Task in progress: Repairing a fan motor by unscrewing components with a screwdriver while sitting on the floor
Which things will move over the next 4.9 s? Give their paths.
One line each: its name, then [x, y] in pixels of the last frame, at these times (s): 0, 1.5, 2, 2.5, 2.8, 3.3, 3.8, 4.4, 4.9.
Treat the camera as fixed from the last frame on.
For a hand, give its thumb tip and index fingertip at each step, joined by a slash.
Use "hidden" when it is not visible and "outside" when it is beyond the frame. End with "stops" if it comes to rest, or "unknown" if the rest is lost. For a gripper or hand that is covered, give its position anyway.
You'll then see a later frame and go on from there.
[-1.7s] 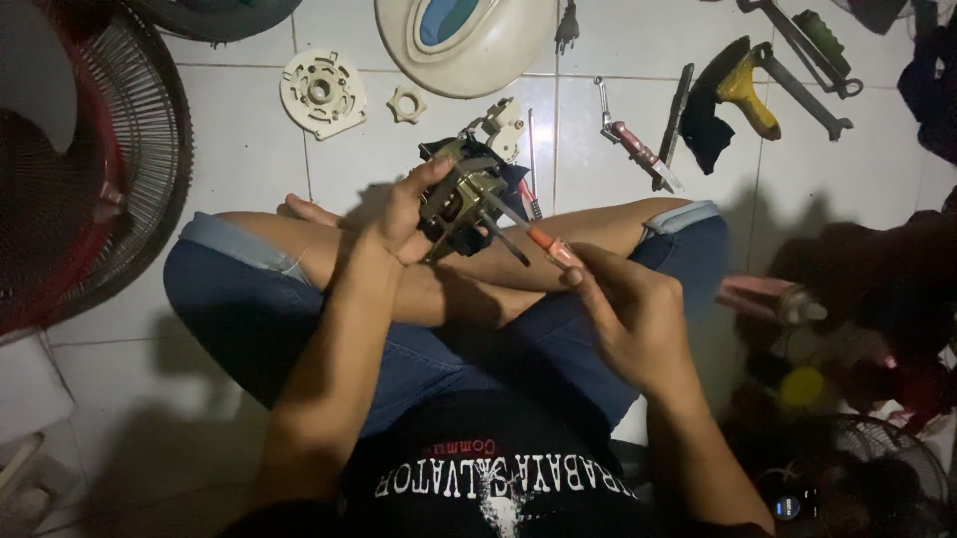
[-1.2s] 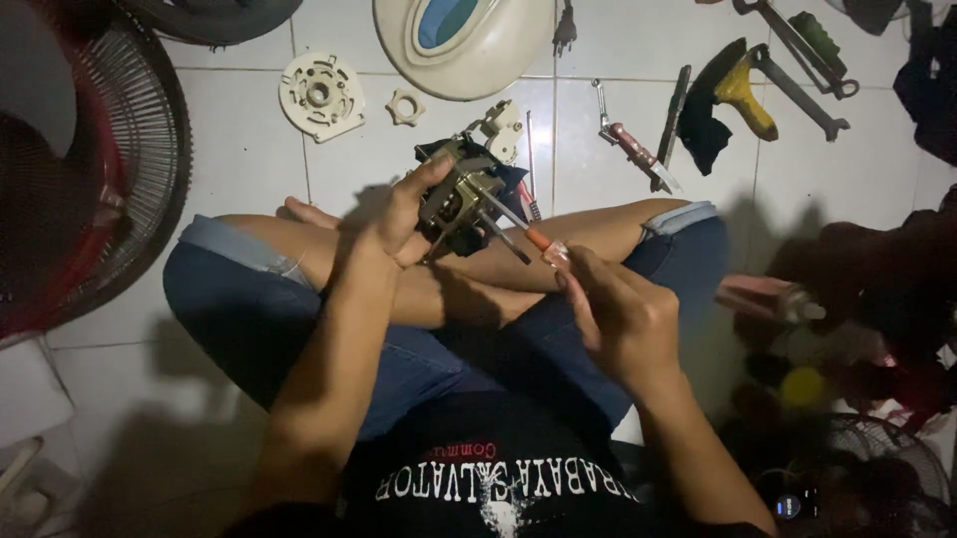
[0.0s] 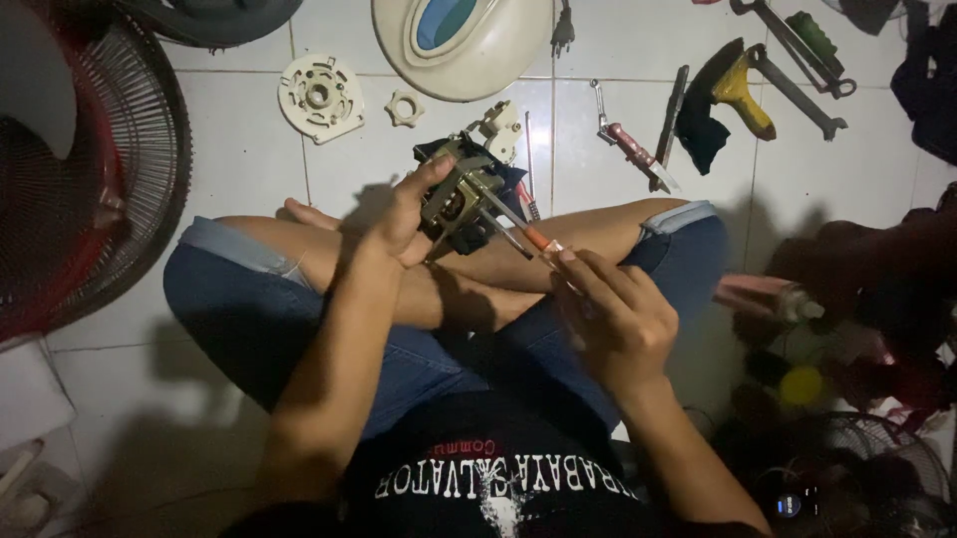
metal fan motor: [459, 202] [458, 198] [462, 195] [464, 200] [462, 200] [459, 202] [464, 200] [436, 183] [432, 179]
screwdriver with clear orange handle: [549, 248] [549, 255] [553, 271] [557, 271] [555, 268] [560, 261] [661, 195] [562, 156] [561, 145]
left hand: [452, 154]/[473, 169] [464, 155]/[468, 171] [463, 161]/[458, 180] [469, 157]/[458, 189] [471, 165]/[463, 186] [468, 168]/[465, 189] [447, 143]/[482, 167] [394, 137]/[440, 140] [391, 138]/[428, 133]
right hand: [562, 279]/[560, 255] [555, 299]/[560, 270] [568, 300]/[564, 269] [564, 296]/[564, 267] [559, 298]/[564, 270] [562, 289]/[565, 266] [655, 224]/[660, 199] [567, 176]/[578, 171] [536, 176]/[542, 171]

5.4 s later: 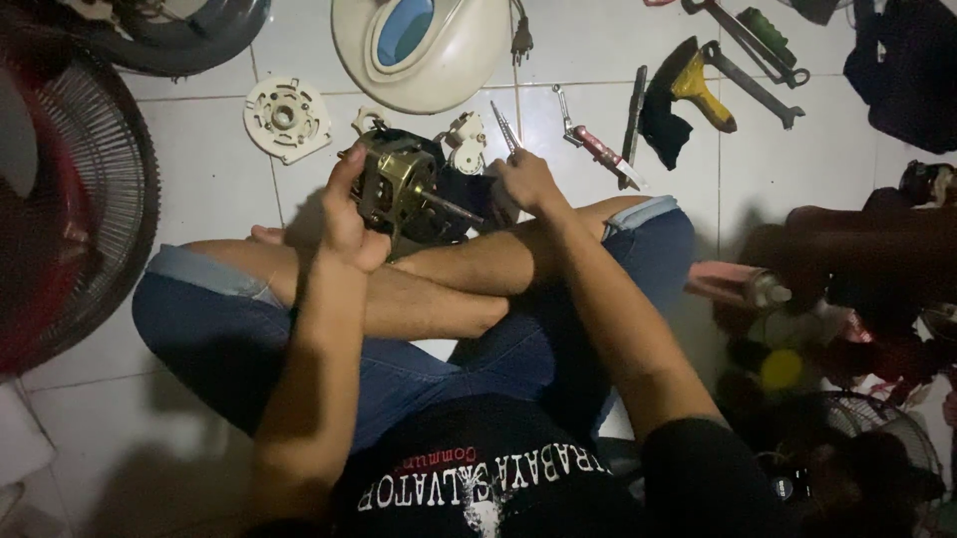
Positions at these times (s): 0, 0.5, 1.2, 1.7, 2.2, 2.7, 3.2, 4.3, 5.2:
metal fan motor: [398, 184] [397, 183] [402, 184] [405, 187] [412, 196] [414, 196] [412, 204] [407, 211] [405, 209]
screwdriver with clear orange handle: [513, 145] [527, 172] stops
screwdriver with red metallic handle: hidden hidden [524, 199] [545, 236] [522, 360] [515, 416] [499, 414] [488, 338] [452, 329]
left hand: [352, 147]/[387, 145] [354, 150]/[385, 140] [352, 142]/[388, 142] [359, 145]/[389, 145] [361, 154]/[418, 155] [355, 154]/[419, 155] [360, 160]/[414, 160] [348, 173]/[396, 164] [346, 178]/[402, 147]
right hand: [497, 163]/[510, 165] [495, 180]/[511, 161] [514, 156]/[522, 155] [556, 154]/[536, 154] [549, 275]/[535, 274] [569, 326]/[555, 326] [539, 340]/[532, 335] [488, 326]/[482, 339] [460, 332]/[467, 326]

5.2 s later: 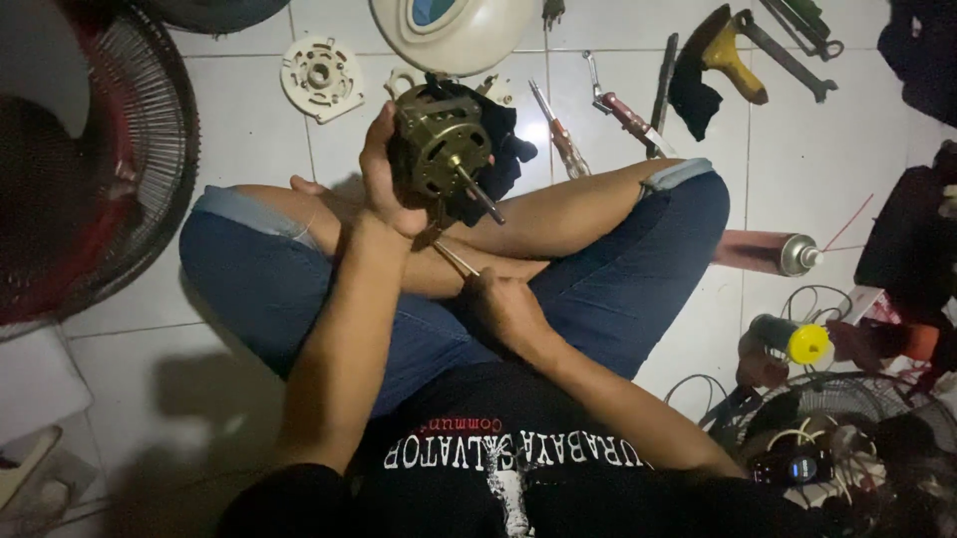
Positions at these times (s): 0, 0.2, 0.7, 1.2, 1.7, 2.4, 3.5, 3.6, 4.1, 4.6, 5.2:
metal fan motor: [441, 145] [438, 144] [433, 145] [419, 133] [401, 113] [416, 118] [424, 128] [426, 129] [468, 141] [454, 136] [449, 136]
screwdriver with red metallic handle: [478, 278] [518, 255] [534, 205] [522, 211] [536, 285] [549, 285] [533, 287] [533, 279] [537, 293] stops
left hand: [388, 108]/[440, 84] [380, 111]/[437, 96] [374, 106]/[426, 90] [364, 99]/[421, 76] [339, 75]/[387, 51] [352, 82]/[401, 63] [370, 86]/[422, 71] [377, 87]/[421, 73] [456, 86]/[475, 106] [448, 89]/[449, 113] [461, 106]/[410, 123]
right hand: [482, 294]/[489, 289] [507, 285]/[520, 274] [508, 220]/[530, 216] [499, 220]/[503, 221] [555, 280]/[534, 295] [548, 268]/[543, 250] [531, 270]/[523, 275] [530, 272]/[523, 275] [539, 281]/[537, 268] stops

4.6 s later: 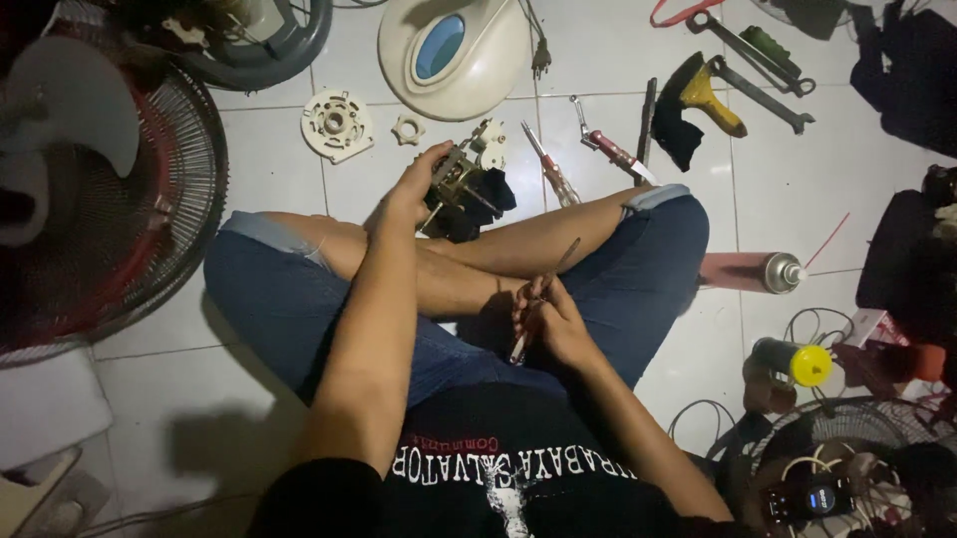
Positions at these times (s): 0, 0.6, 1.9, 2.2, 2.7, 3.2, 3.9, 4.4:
metal fan motor: [456, 179] [449, 175] [422, 173] stops
screwdriver with red metallic handle: [532, 314] [533, 311] [500, 215] [499, 218] [487, 228] [480, 244] [471, 239] [496, 215]
left hand: [450, 140]/[453, 161] [459, 150]/[417, 167] [502, 230]/[512, 219] [499, 228]/[511, 223] [490, 217]/[497, 231] [492, 218]/[488, 239] [476, 209]/[480, 228] [495, 217]/[495, 190]
right hand: [533, 306]/[531, 292] [534, 308]/[532, 292] [590, 169]/[555, 194] [566, 176]/[538, 198] [516, 169]/[501, 160] [543, 117]/[530, 97] [512, 178]/[490, 151] [484, 247]/[484, 240]

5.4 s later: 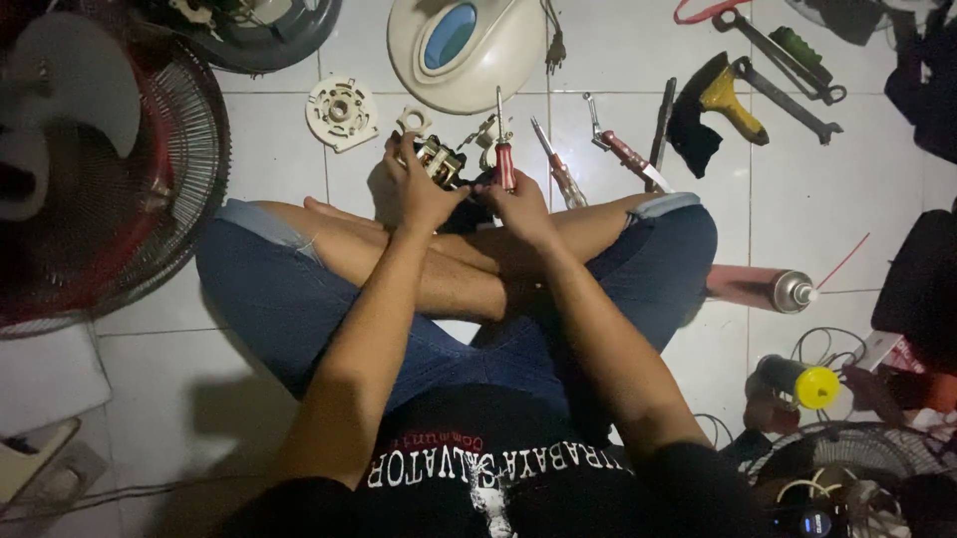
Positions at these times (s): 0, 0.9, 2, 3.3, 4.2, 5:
metal fan motor: [435, 161] [432, 147] [432, 178] stops
screwdriver with red metallic handle: [505, 167] [550, 197] [475, 224] [469, 213] [470, 214] [482, 222]
left hand: [466, 185]/[412, 135] [461, 170]/[422, 118] [470, 200]/[442, 146] [473, 197]/[442, 146] stops
right hand: [480, 192]/[486, 190] [539, 206]/[536, 217] [481, 244]/[481, 214] [475, 235]/[476, 221] [477, 240]/[464, 225] [493, 237]/[488, 211]

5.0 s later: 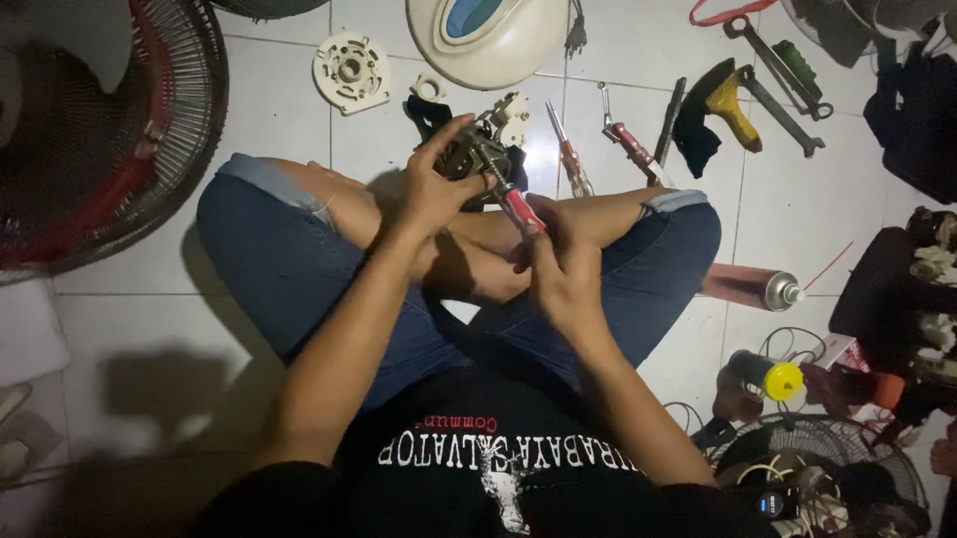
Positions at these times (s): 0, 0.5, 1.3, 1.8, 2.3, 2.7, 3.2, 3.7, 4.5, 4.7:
left hand: [497, 180]/[474, 115] [493, 180]/[476, 126] stops
right hand: [530, 227]/[525, 198] [523, 218]/[515, 194] [521, 238]/[518, 197] [521, 231]/[521, 203] [527, 228]/[527, 201] [529, 223]/[521, 197] [514, 224]/[511, 249] [507, 221]/[513, 230] [531, 209]/[531, 245] [526, 210]/[530, 235]

